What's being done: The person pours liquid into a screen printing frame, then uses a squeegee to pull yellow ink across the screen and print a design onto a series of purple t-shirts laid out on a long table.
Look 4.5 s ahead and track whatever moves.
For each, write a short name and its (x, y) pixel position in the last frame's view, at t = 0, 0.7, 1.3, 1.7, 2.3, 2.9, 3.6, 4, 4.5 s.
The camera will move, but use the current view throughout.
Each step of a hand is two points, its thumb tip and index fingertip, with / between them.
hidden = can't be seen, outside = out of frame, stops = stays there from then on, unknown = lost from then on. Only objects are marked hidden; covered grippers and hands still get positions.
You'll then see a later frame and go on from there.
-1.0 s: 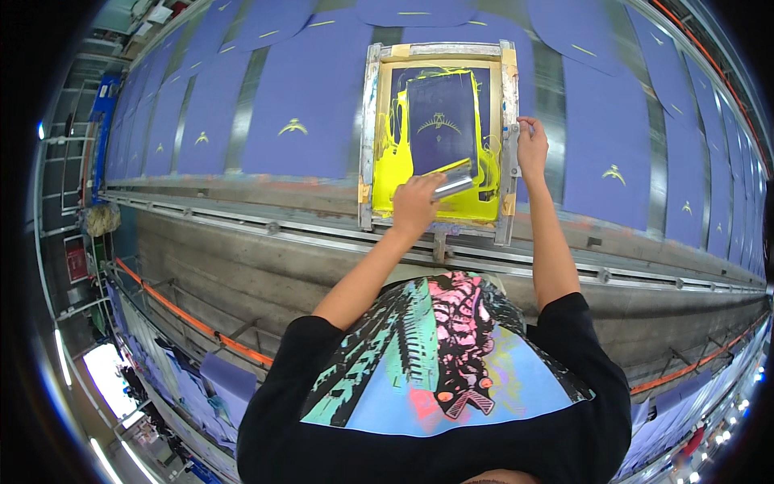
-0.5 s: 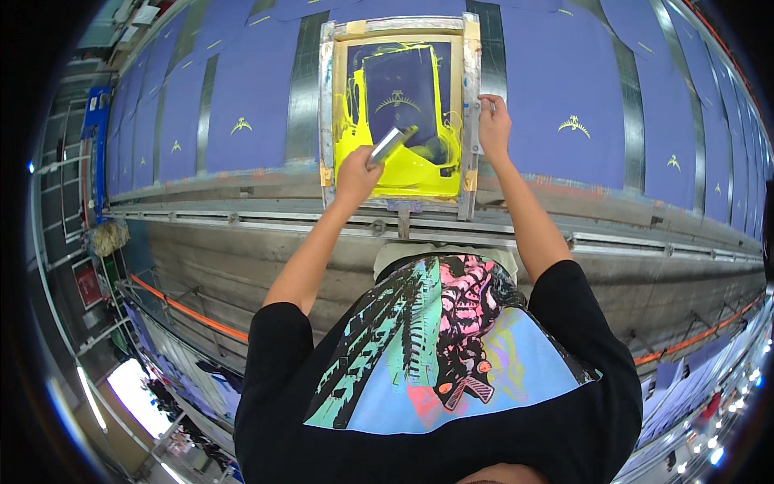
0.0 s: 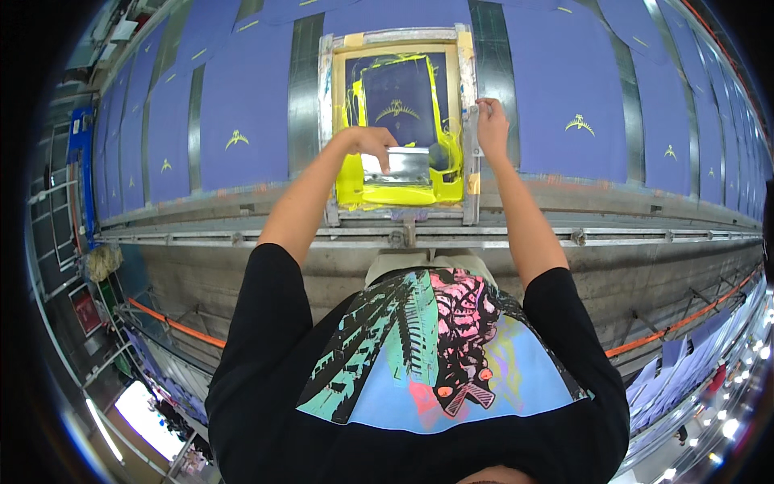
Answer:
metal squeegee: (395, 165) (402, 164) (397, 65) (383, 95) (393, 52) (396, 105) (400, 157) (401, 68) (399, 143)
left hand: (385, 166)/(390, 157) (389, 169)/(404, 159) (382, 74)/(391, 62) (367, 104)/(381, 90) (377, 66)/(384, 52) (379, 117)/(389, 102) (380, 162)/(397, 147) (381, 78)/(390, 66) (379, 150)/(395, 134)

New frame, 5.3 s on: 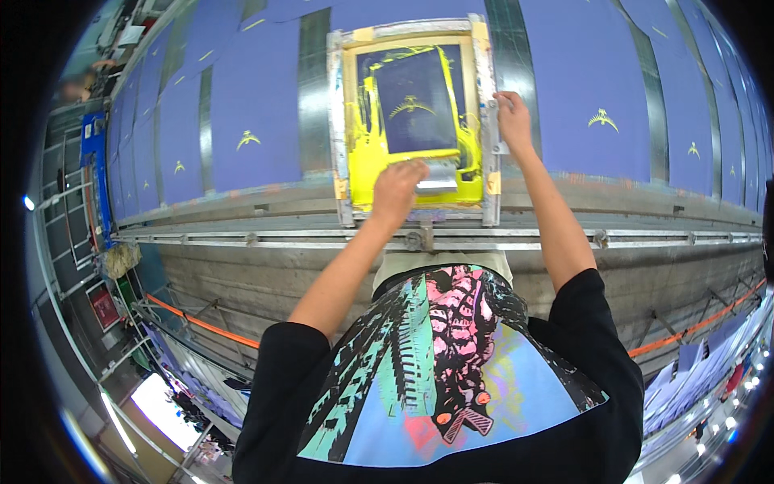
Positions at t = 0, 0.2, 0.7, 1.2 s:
metal squeegee: (424, 175) (403, 185) (293, 194) (276, 200)
screen printing frame: (414, 121) (393, 115) (267, 138) (270, 137)
left hand: (410, 183)/(425, 171) (388, 202)/(399, 178) (284, 213)/(289, 194) (262, 215)/(271, 197)
right hand: (501, 98)/(498, 96) (484, 83)/(482, 83) (323, 114)/(324, 112) (320, 117)/(323, 114)

